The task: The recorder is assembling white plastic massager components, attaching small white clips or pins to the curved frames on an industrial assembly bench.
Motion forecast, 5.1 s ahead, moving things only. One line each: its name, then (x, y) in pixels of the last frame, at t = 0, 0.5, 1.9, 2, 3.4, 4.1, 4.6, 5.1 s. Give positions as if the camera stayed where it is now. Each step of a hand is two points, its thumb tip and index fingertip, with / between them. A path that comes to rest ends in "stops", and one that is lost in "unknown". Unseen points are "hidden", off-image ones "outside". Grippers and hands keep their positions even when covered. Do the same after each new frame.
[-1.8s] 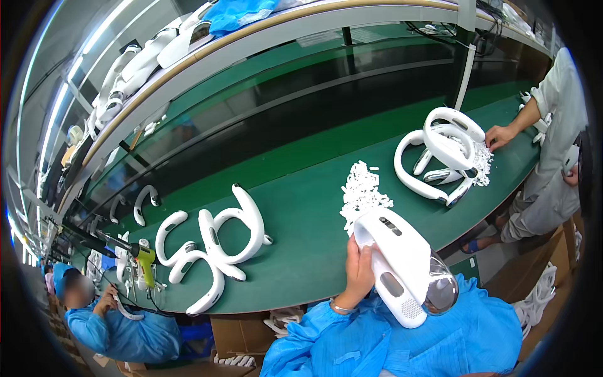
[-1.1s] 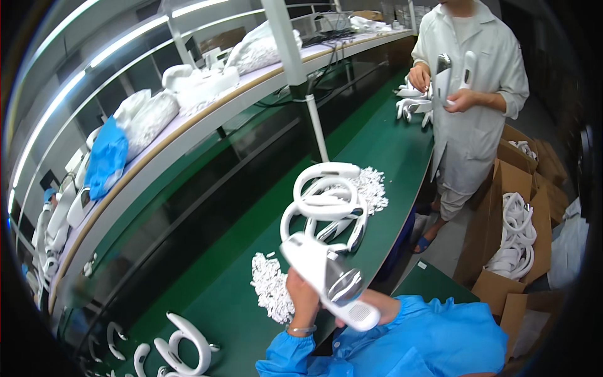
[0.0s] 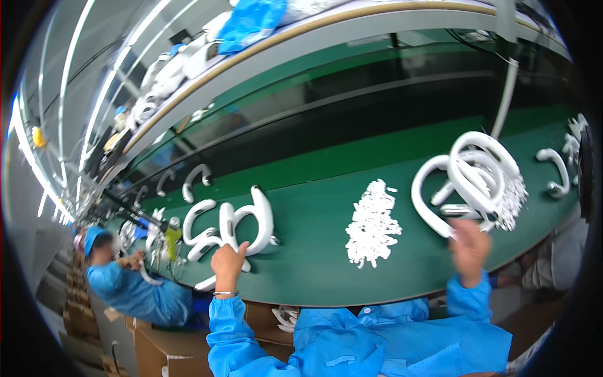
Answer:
white U-shaped neck massager: (256, 245) (277, 252) (311, 257) (312, 258) (354, 271) (344, 277) (350, 275) (336, 268)
left hand: (247, 247)/(231, 251) (258, 244)/(232, 237) (332, 257)/(338, 247) (332, 258)/(338, 248) (344, 278)/(340, 253) (342, 278)/(341, 256) stops
right hand: (454, 233)/(456, 222) (396, 201)/(391, 195) (343, 279)/(341, 275) (343, 279)/(341, 275) unknown

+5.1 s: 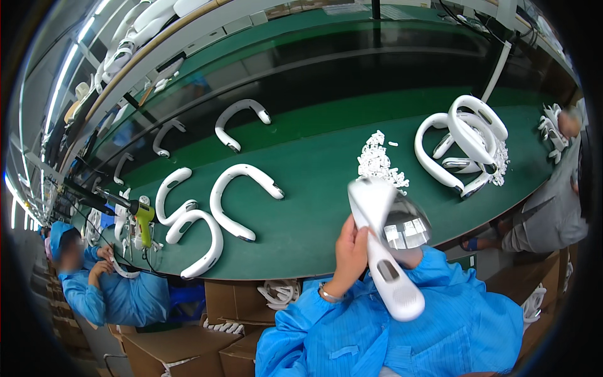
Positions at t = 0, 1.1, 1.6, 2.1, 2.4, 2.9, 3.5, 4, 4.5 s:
white U-shaped neck massager: (375, 217) (450, 174) (518, 196) (540, 157) (544, 144) (544, 144) (544, 144) (544, 144) hidden
white U-shaped neck massager: (229, 112) (229, 112) (229, 112) (229, 112) (294, 84) (305, 85) (336, 156) (361, 166) (358, 178)
left hand: (366, 228)/(363, 209) (435, 191)/(435, 179) (428, 202)/(424, 179) (295, 167)/(288, 160) (259, 114)/(246, 107) (279, 120)/(275, 119) (328, 187)/(333, 178) (344, 197)/(354, 191) (343, 197)/(348, 190)

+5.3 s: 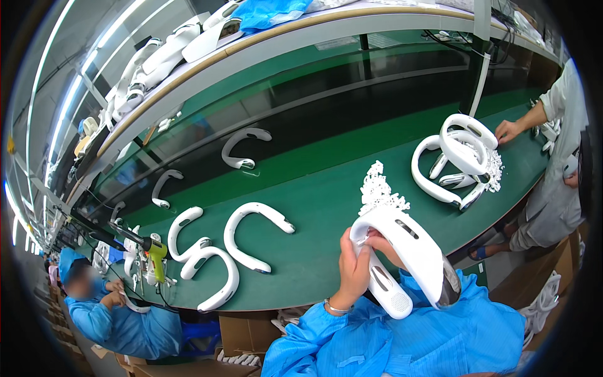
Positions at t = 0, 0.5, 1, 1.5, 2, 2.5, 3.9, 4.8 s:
white U-shaped neck massager: (386, 231) (387, 247) (398, 250) (397, 242) (346, 249) (354, 231) (418, 228) (422, 242)
left hand: (366, 245)/(355, 225) (364, 255)/(357, 235) (372, 257)/(365, 237) (370, 262)/(364, 239) (351, 257)/(353, 249) (355, 248)/(361, 247) (402, 255)/(398, 238) (397, 258)/(399, 245)
right hand: (371, 243)/(370, 227) (377, 244)/(380, 218) (383, 250)/(378, 236) (377, 262)/(372, 253) (389, 248)/(388, 236) (436, 228)/(437, 223) (413, 249)/(412, 232) (413, 256)/(405, 244)

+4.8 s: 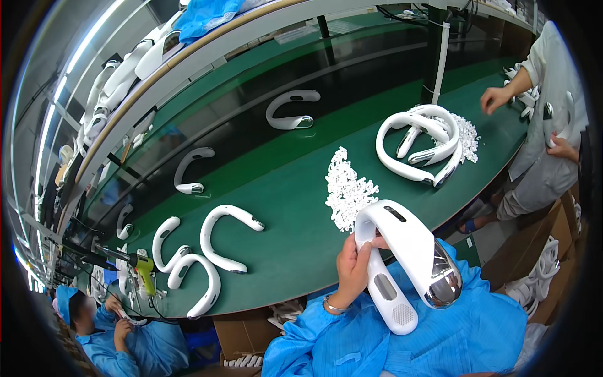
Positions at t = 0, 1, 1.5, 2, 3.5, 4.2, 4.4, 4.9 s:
white U-shaped neck massager: (388, 226) (358, 196) (344, 197) (336, 232) (363, 219) (326, 207) (294, 209) (273, 232)
white U-shaped neck massager: (271, 109) (271, 109) (271, 109) (271, 109) (271, 109) (271, 109) (271, 109) (348, 73)
left hand: (365, 245)/(365, 232) (350, 221)/(359, 218) (346, 212)/(348, 198) (338, 231)/(345, 228) (357, 237)/(342, 214) (332, 231)/(326, 215) (304, 232)/(301, 219) (283, 251)/(282, 239)
right hand: (381, 241)/(371, 230) (356, 221)/(348, 214) (353, 206)/(351, 199) (355, 227)/(350, 226) (366, 233)/(360, 224) (389, 198)/(400, 194) (384, 138)/(390, 133) (377, 91)/(376, 87)

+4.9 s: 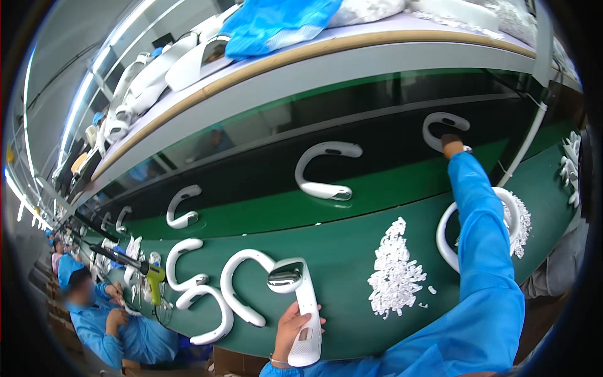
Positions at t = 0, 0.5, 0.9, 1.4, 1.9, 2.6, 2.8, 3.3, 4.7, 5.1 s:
white U-shaped neck massager: (303, 292) (250, 298) (226, 329) (235, 317) (224, 344) (319, 333) (337, 321) (349, 319) (367, 331) (381, 342)
white U-shaped neck massager: (427, 128) (268, 257) (264, 324) (278, 321) stops
white U-shaped neck massager: (301, 167) (301, 167) (301, 167) (294, 183) (195, 273) (195, 262) stops
left hand: (309, 315)/(311, 300) (286, 311)/(291, 294) (266, 321)/(265, 307) (271, 315)/(265, 298) (262, 330)/(255, 315) (333, 329)/(330, 306) (346, 325)/(345, 304) (353, 321)/(351, 305) (368, 331)/(364, 310) (369, 336)/(364, 316)
right hand: (444, 146)/(443, 140) (369, 246)/(356, 242) (308, 266)/(299, 258) (346, 203)/(339, 188) (242, 286)/(236, 279) (388, 297)/(378, 294) (382, 294)/(375, 289) (383, 292)/(384, 286) (370, 336)/(370, 318) (377, 334)/(379, 309)

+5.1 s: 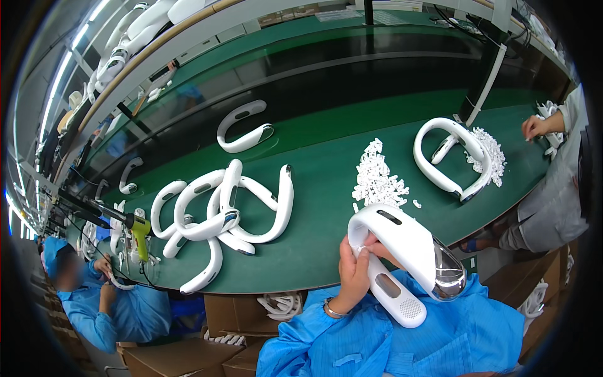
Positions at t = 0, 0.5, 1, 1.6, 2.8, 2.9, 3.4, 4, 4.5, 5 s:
white U-shaped neck massager: (382, 231) (387, 237) (387, 241) (354, 214) (536, 155) (538, 152) (542, 142) hidden hidden hidden
white U-shaped neck massager: (222, 129) (222, 129) (222, 129) (222, 129) (283, 110) (287, 107) (334, 101) (381, 224) (389, 221) (389, 233)
small white plastic clip: (416, 204) (416, 204) (416, 204) (416, 204) (416, 204) (416, 204) (414, 206) (388, 226) (377, 231) hidden
left hand: (364, 250)/(356, 230) (367, 251)/(360, 231) (366, 250)/(361, 231) (348, 231)/(353, 228) (279, 124)/(269, 132) (283, 123)/(278, 130) (316, 134)/(320, 133) (370, 235)/(364, 222) (383, 241)/(376, 221) (383, 245)/(371, 222)
right hand: (372, 246)/(369, 219) (370, 244)/(367, 223) (370, 244)/(366, 226) (464, 187)/(464, 184) (536, 168)/(531, 175) (537, 166)/(535, 172) (415, 213)/(417, 203) (396, 221)/(391, 224) (380, 237)/(378, 230) (385, 250)/(385, 227)

